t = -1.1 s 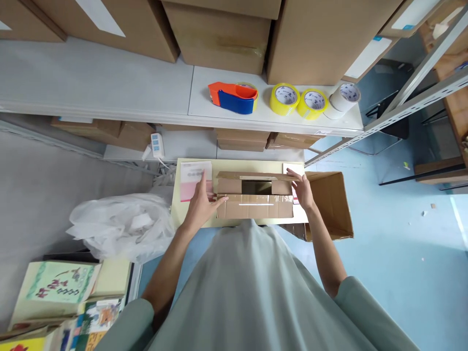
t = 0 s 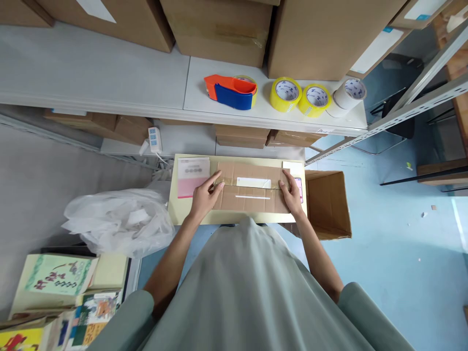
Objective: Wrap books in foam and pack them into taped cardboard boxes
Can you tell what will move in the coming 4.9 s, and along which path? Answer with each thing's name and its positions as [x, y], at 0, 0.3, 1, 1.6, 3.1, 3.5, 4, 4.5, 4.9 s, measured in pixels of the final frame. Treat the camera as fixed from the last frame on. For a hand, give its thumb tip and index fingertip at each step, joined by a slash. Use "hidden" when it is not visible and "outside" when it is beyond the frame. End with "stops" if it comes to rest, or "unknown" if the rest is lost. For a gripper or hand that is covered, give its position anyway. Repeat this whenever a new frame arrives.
orange and blue tape dispenser: [232, 93] [232, 93] [232, 93] [232, 93] [222, 142] [216, 172] [217, 192] [228, 188] [203, 181]
left hand: [223, 183]/[221, 173] [222, 185]/[219, 174] [225, 180]/[220, 172] [222, 181]/[216, 174] [153, 161]/[160, 148] [149, 177]/[150, 157] [180, 183]/[193, 187] [192, 182]/[200, 187] [204, 180]/[209, 188]
right hand: [281, 182]/[282, 169] [280, 181]/[280, 171] [272, 181]/[274, 171] [268, 180]/[270, 170] [215, 155]/[228, 141] [211, 187]/[219, 176] [206, 201]/[226, 187] [209, 190]/[241, 193] [184, 181]/[219, 184]

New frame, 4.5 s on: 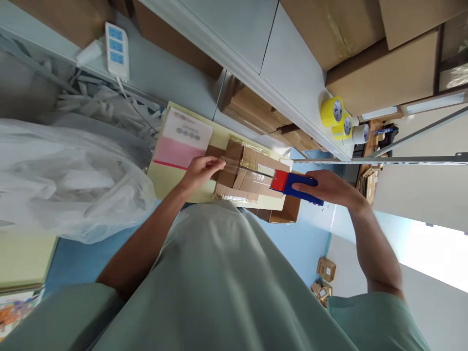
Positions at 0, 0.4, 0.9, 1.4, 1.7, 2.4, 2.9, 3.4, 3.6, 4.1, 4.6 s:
orange and blue tape dispenser: [295, 185] [282, 175] [274, 173] [274, 174] [273, 176] [285, 183] [269, 180] [266, 181] [287, 186] [301, 190] [296, 188]
right hand: [287, 185]/[305, 192] [275, 172]/[298, 183] [264, 168]/[286, 178] [265, 170]/[288, 180] [265, 173]/[287, 182] [280, 180]/[294, 189] [272, 180]/[277, 180] [275, 182]/[276, 179] [296, 188]/[298, 190] [307, 191]/[310, 194] [302, 188]/[304, 191]

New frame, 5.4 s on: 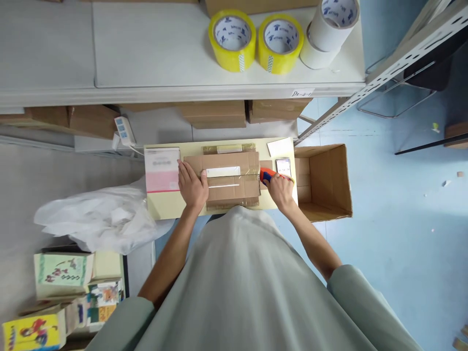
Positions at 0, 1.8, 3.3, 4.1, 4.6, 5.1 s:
small brown cardboard box: [225, 177] [224, 178] [214, 177] [211, 178] [213, 175] [206, 174]
orange and blue tape dispenser: [272, 177] [149, 49] stops
right hand: [266, 181]/[275, 182] [251, 171]/[265, 165] [253, 199]/[250, 202] [248, 177]/[254, 170] [242, 195]/[251, 191] [234, 170]/[230, 163]

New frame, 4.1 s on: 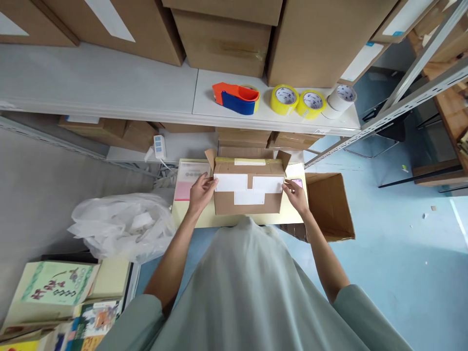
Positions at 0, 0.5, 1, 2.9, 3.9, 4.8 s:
pink book wrapped in white foam: [190, 180] [190, 180] [190, 180] hidden [166, 143] [255, 186]
left hand: [216, 180]/[209, 173] [222, 198]/[219, 199] [242, 186]/[239, 176] unknown
right hand: [282, 184]/[282, 182] [273, 201]/[276, 201] [276, 177]/[270, 172] [265, 185]/[265, 180] [273, 179]/[270, 175] [293, 184]/[289, 181]

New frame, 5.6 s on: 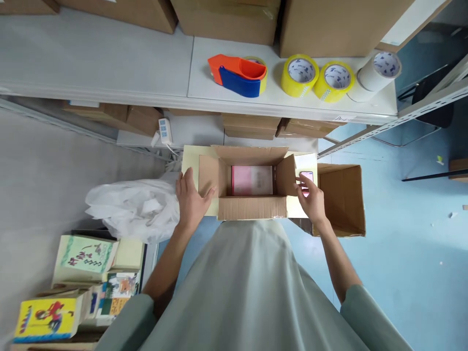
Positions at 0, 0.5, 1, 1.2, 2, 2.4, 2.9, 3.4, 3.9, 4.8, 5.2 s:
small brown cardboard box: [252, 183] [254, 182] [253, 179] [253, 172] [254, 176] [251, 183] [246, 185] [239, 185] [241, 184] [257, 183] [257, 183]
orange and blue tape dispenser: [238, 75] [238, 75] [238, 75] [238, 75] [238, 75] [238, 75] [238, 75] [238, 75] [238, 75] [238, 75] [239, 65]
left hand: [216, 186]/[197, 165] [241, 219]/[235, 185] [234, 219]/[234, 182] [228, 191]/[221, 163] [224, 176]/[225, 172] [220, 178]/[221, 174] [218, 181]/[218, 177] [219, 180]/[215, 176] [220, 180]/[215, 175] [209, 162]/[212, 157] [167, 132]/[174, 127]
right hand: [295, 184]/[295, 175] [271, 216]/[267, 186] [279, 211]/[273, 188] [282, 185]/[281, 171] [280, 176]/[278, 168] [275, 186]/[276, 178] [283, 187]/[282, 179] [307, 182]/[306, 179] [292, 183]/[291, 179] [259, 144]/[266, 134] [238, 79]/[255, 61]

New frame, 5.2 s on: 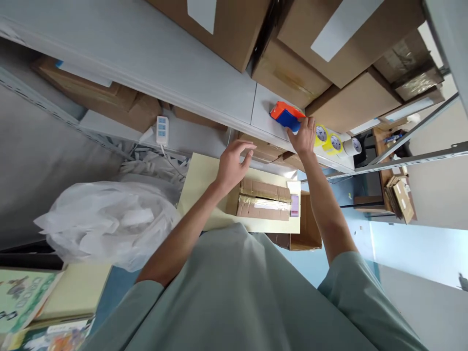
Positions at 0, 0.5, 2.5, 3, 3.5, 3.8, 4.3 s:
orange and blue tape dispenser: [288, 117] [278, 135] [275, 197] [260, 192] [257, 194] [270, 193] [279, 202]
left hand: [250, 152]/[256, 149] [228, 161]/[233, 158] unknown
right hand: [286, 126]/[297, 119] [276, 144]/[284, 138] [269, 199]/[290, 200] [254, 194]/[277, 196] [252, 196]/[274, 196] [263, 196]/[285, 197] [275, 203]/[287, 205]

